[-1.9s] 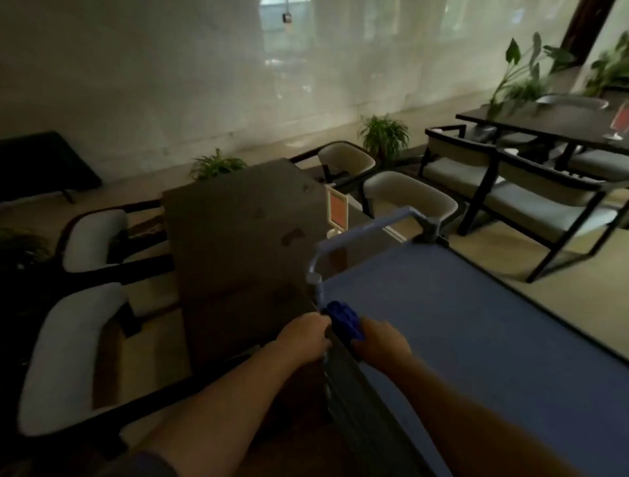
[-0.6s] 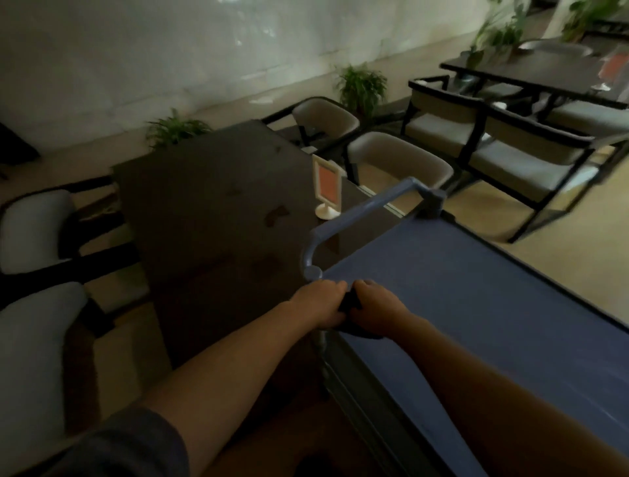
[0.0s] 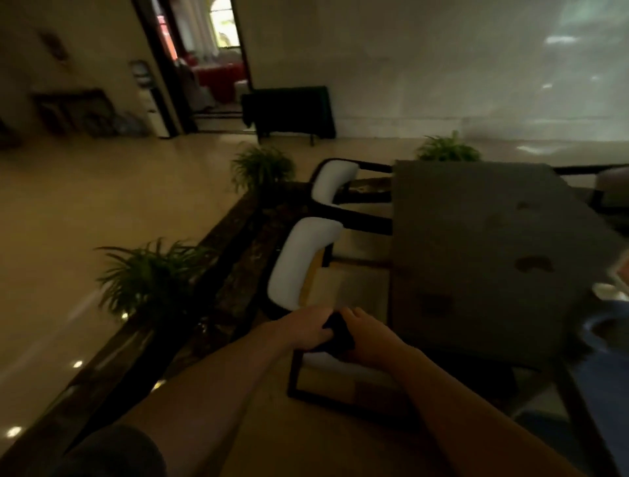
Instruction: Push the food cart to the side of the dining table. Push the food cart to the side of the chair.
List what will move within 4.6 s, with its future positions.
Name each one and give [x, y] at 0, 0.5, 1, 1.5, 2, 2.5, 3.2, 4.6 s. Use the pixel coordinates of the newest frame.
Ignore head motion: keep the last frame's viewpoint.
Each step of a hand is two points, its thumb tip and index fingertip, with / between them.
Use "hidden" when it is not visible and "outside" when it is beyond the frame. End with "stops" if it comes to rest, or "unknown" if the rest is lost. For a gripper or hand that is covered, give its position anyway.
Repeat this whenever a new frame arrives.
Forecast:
dark blue cloth: [336, 333] [217, 307] [237, 266] [265, 257] [268, 261] [283, 229] [296, 212] [257, 305]
left hand: [335, 329]/[335, 326] [208, 321]/[214, 306] [227, 270]/[229, 261] [256, 256]/[264, 249] [259, 264]/[269, 256] [278, 231]/[279, 227] [291, 214]/[296, 207] [248, 304]/[260, 298]
right hand: [332, 352]/[337, 314] [221, 310]/[225, 300] [245, 269]/[245, 264] [266, 262]/[271, 253] [270, 264]/[274, 258] [287, 230]/[290, 227] [300, 211]/[301, 209] [259, 310]/[261, 303]

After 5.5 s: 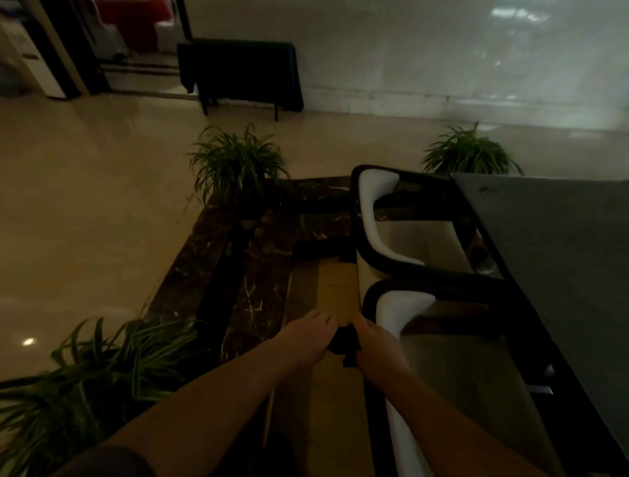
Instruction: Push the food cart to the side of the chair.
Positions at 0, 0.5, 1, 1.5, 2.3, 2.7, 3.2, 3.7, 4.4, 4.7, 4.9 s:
dark blue cloth: [343, 340] [342, 229] [365, 231] [360, 228] [356, 176] [360, 164] [358, 170] [356, 201] [368, 249] [368, 250] [351, 240]
left hand: [324, 343]/[335, 322] [328, 237]/[337, 219] [354, 229]/[363, 220] [352, 231]/[358, 221] [353, 178]/[352, 173] [354, 166]/[355, 159] [354, 167]/[357, 163] [351, 200]/[356, 195] [368, 244]/[369, 239] [368, 248]/[370, 242] [343, 238]/[353, 229]
right hand: [358, 344]/[352, 331] [351, 232]/[348, 222] [367, 235]/[371, 225] [362, 229]/[366, 225] [359, 177]/[362, 172] [364, 166]/[366, 159] [361, 168]/[361, 165] [361, 202]/[360, 198] [370, 259]/[371, 247] [367, 265]/[372, 250] [354, 245]/[356, 237]

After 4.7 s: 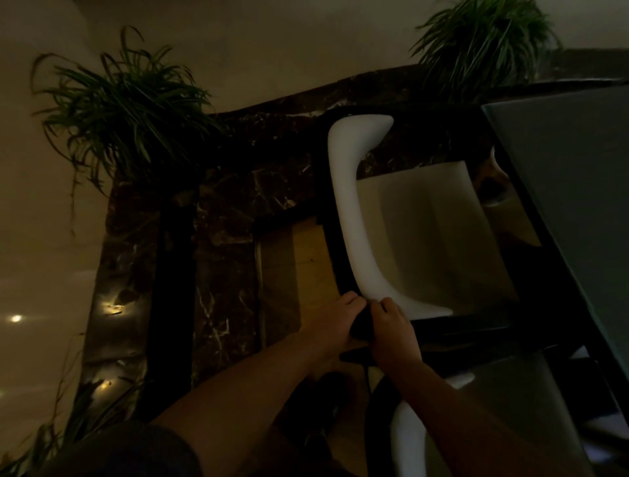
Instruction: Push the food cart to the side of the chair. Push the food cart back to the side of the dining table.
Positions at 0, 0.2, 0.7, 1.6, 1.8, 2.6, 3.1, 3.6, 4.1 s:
dark blue cloth: [362, 323] [331, 310] [233, 206] outside outside hidden hidden hidden hidden
left hand: [363, 332]/[364, 310] [317, 313]/[332, 288] [218, 216]/[223, 186] outside outside unknown
right hand: [363, 346]/[368, 312] [338, 317]/[339, 298] [252, 208]/[244, 190] outside outside unknown

